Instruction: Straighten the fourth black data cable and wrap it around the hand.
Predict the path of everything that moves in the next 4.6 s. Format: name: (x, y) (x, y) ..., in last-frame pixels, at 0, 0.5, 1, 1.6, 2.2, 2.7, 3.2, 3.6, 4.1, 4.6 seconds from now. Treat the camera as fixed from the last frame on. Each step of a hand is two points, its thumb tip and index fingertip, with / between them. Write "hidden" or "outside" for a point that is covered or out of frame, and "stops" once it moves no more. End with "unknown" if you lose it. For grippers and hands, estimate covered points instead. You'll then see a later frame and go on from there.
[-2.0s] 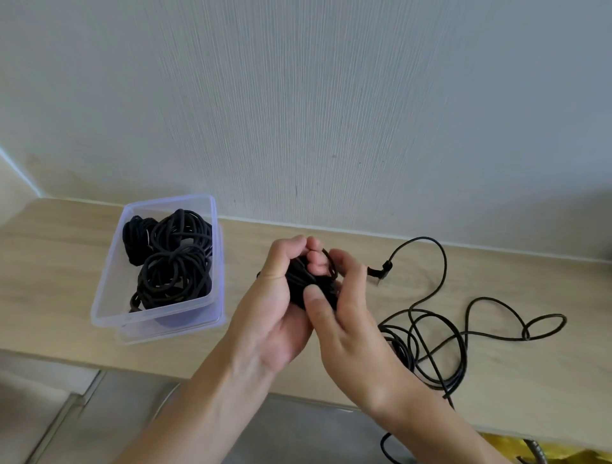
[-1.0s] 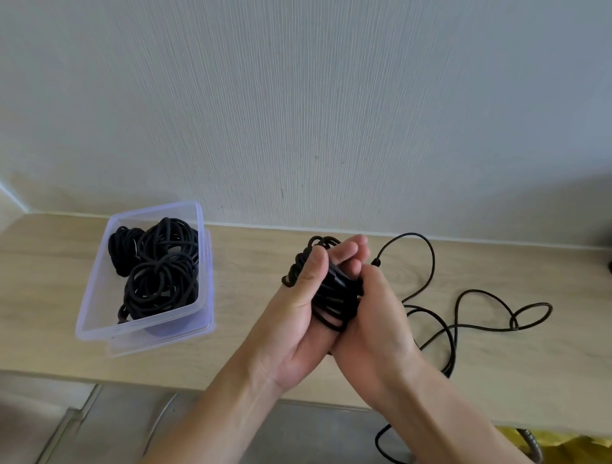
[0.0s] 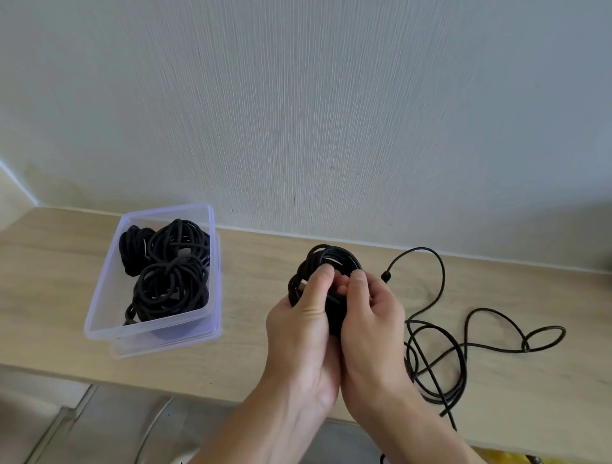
coiled black data cable with strap: (326, 280) (324, 276) (312, 273) (302, 264) (294, 264) (300, 263) (303, 264) (334, 273) (355, 288) (346, 285)
left hand: (338, 271)/(346, 281) (335, 266)/(349, 276) (312, 275)/(322, 282) (303, 262)/(312, 269) (292, 260)/(299, 276) (298, 260)/(303, 274) (299, 262)/(309, 275) (333, 268)/(340, 287) (354, 273)/(357, 310) (346, 268)/(346, 301)
right hand: (353, 273)/(329, 278) (352, 267)/(332, 263) (350, 266)/(317, 267) (324, 302)/(309, 318) (317, 323)/(319, 369) (317, 307)/(322, 300) (338, 320)/(302, 315) (337, 309)/(328, 298) (336, 297)/(319, 298) (357, 273)/(326, 283)

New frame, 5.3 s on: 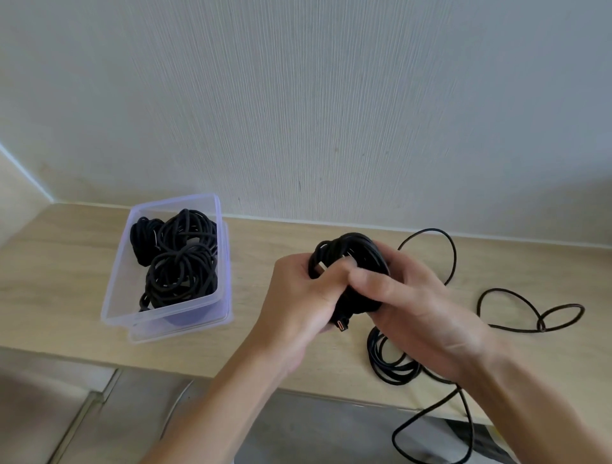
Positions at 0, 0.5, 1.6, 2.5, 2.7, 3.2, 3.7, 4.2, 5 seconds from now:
coiled black data cable with strap: (349, 271) (351, 273) (348, 271) (335, 265) (346, 265) (350, 264) (356, 265) (349, 269) (334, 249)
left hand: (353, 263)/(340, 288) (354, 263)/(341, 289) (357, 273)/(362, 285) (344, 271)/(352, 276) (353, 271)/(356, 279) (367, 264)/(364, 270) (366, 266)/(387, 279) (357, 271)/(376, 290) (345, 252)/(340, 251)
right hand: (348, 274)/(326, 256) (359, 300)/(338, 243) (368, 289)/(357, 245) (358, 261)/(346, 270) (361, 267)/(341, 278) (366, 263)/(351, 294) (376, 253)/(363, 259) (374, 258)/(365, 272) (374, 271)/(359, 261)

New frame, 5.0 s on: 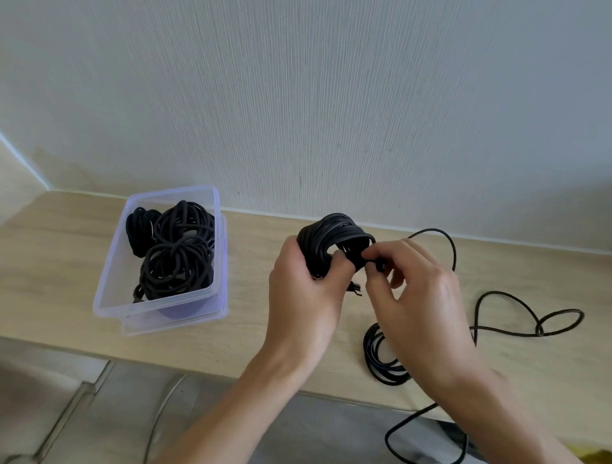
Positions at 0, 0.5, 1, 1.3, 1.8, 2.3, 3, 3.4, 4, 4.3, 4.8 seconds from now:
coiled black data cable with strap: (334, 246) (334, 248) (318, 249) (311, 250) (311, 257) (342, 268) (360, 309) (362, 304) (361, 303) (353, 296) (321, 283)
left hand: (345, 249)/(339, 248) (342, 254)/(346, 250) (324, 259)/(342, 264) (315, 260)/(317, 270) (323, 258)/(333, 259) (331, 245)/(342, 267) (373, 297)/(364, 295) (372, 286)/(370, 290) (370, 278)/(366, 292) (356, 266)/(352, 285) (326, 237)/(332, 270)
right hand: (374, 270)/(359, 259) (366, 265)/(361, 244) (351, 273)/(334, 264) (337, 283)/(319, 281) (348, 274)/(327, 277) (376, 265)/(356, 252) (365, 248)/(357, 255) (375, 245)/(367, 256) (376, 243)/(368, 250) (367, 260)/(357, 258) (340, 257)/(322, 242)

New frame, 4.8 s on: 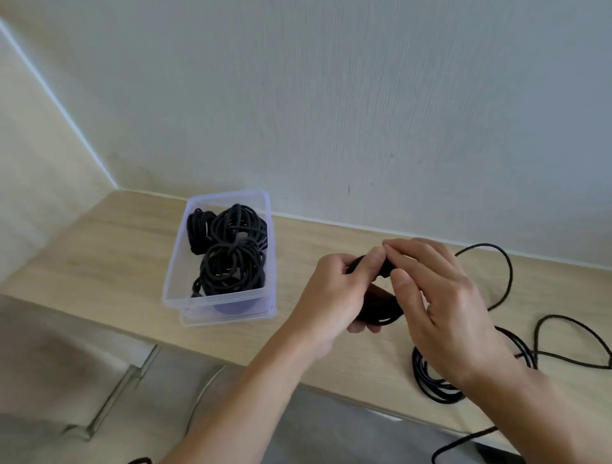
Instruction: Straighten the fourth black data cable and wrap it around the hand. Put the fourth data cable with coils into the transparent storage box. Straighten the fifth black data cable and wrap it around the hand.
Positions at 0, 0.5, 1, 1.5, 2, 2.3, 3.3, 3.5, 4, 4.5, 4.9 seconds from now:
coiled black data cable with strap: (376, 292) (235, 259) (166, 234) (180, 234) (195, 249) (196, 258) (210, 268) (209, 265) (206, 266) (203, 266) (200, 266)
left hand: (382, 247)/(385, 280) (241, 233)/(240, 257) (163, 221)/(166, 249) (180, 221)/(172, 243) (193, 243)/(180, 263) (212, 273)/(206, 215) (212, 285)/(224, 223) (204, 278)/(201, 236) (206, 270)/(219, 246) (251, 224)/(270, 223) (397, 277)/(421, 282)
right hand: (400, 267)/(377, 251) (255, 212)/(232, 215) (178, 274)/(204, 271) (198, 267)/(214, 264) (215, 239)/(229, 258) (208, 248)/(225, 260) (220, 262)/(230, 267) (221, 261)/(232, 267) (222, 260)/(229, 267) (270, 234)/(257, 237) (492, 309)/(471, 304)

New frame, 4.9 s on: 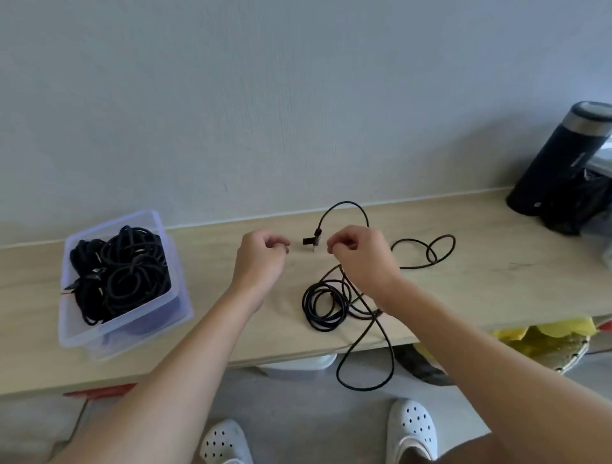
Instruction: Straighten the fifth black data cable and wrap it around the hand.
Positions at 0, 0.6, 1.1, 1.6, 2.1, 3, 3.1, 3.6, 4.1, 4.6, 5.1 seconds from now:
long loose black data cable: (346, 298) (349, 283) (334, 297) (350, 417) hidden hidden hidden hidden hidden hidden hidden
left hand: (275, 246)/(292, 244) (323, 242)/(322, 251) (308, 243)/(319, 255) (290, 223)/(300, 243) (240, 193)/(269, 227) (221, 226)/(238, 281) (237, 249)/(255, 298) (213, 103)/(224, 170) (196, 105)/(199, 182) (159, 41)/(183, 154) (171, 167)/(221, 228)
right hand: (339, 246)/(325, 247) (337, 235)/(335, 236) (302, 232)/(292, 236) (287, 189)/(272, 196) (265, 109)/(233, 99) (293, 11)/outside (304, 4)/outside (239, 29)/outside (268, 39)/outside outside outside

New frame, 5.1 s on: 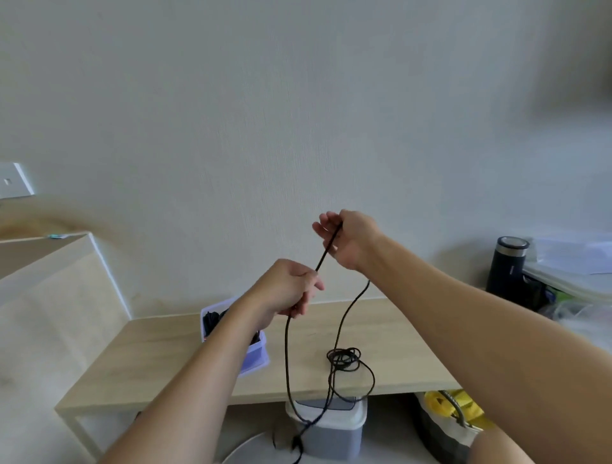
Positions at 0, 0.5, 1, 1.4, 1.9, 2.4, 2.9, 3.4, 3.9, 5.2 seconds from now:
long loose black data cable: (341, 358) (355, 358) (349, 340) (350, 370) (352, 386) (350, 383) (335, 376) (334, 369) (322, 353) (321, 361)
left hand: (312, 276)/(322, 289) (313, 264)/(318, 278) (312, 262)/(318, 277) (321, 263)/(326, 277) (312, 294)/(315, 309) (316, 287)/(319, 302) (317, 250)/(321, 266) (312, 254)/(312, 264) (301, 261)/(307, 275) (307, 245)/(314, 259)
right hand: (340, 219)/(327, 218) (317, 226)/(305, 231) (317, 216)/(305, 224) (323, 222)/(310, 230) (335, 220)/(321, 227) (334, 226)/(319, 232) (324, 221)/(308, 228) (313, 223)/(298, 227) (312, 213)/(302, 226) (320, 209)/(305, 210)

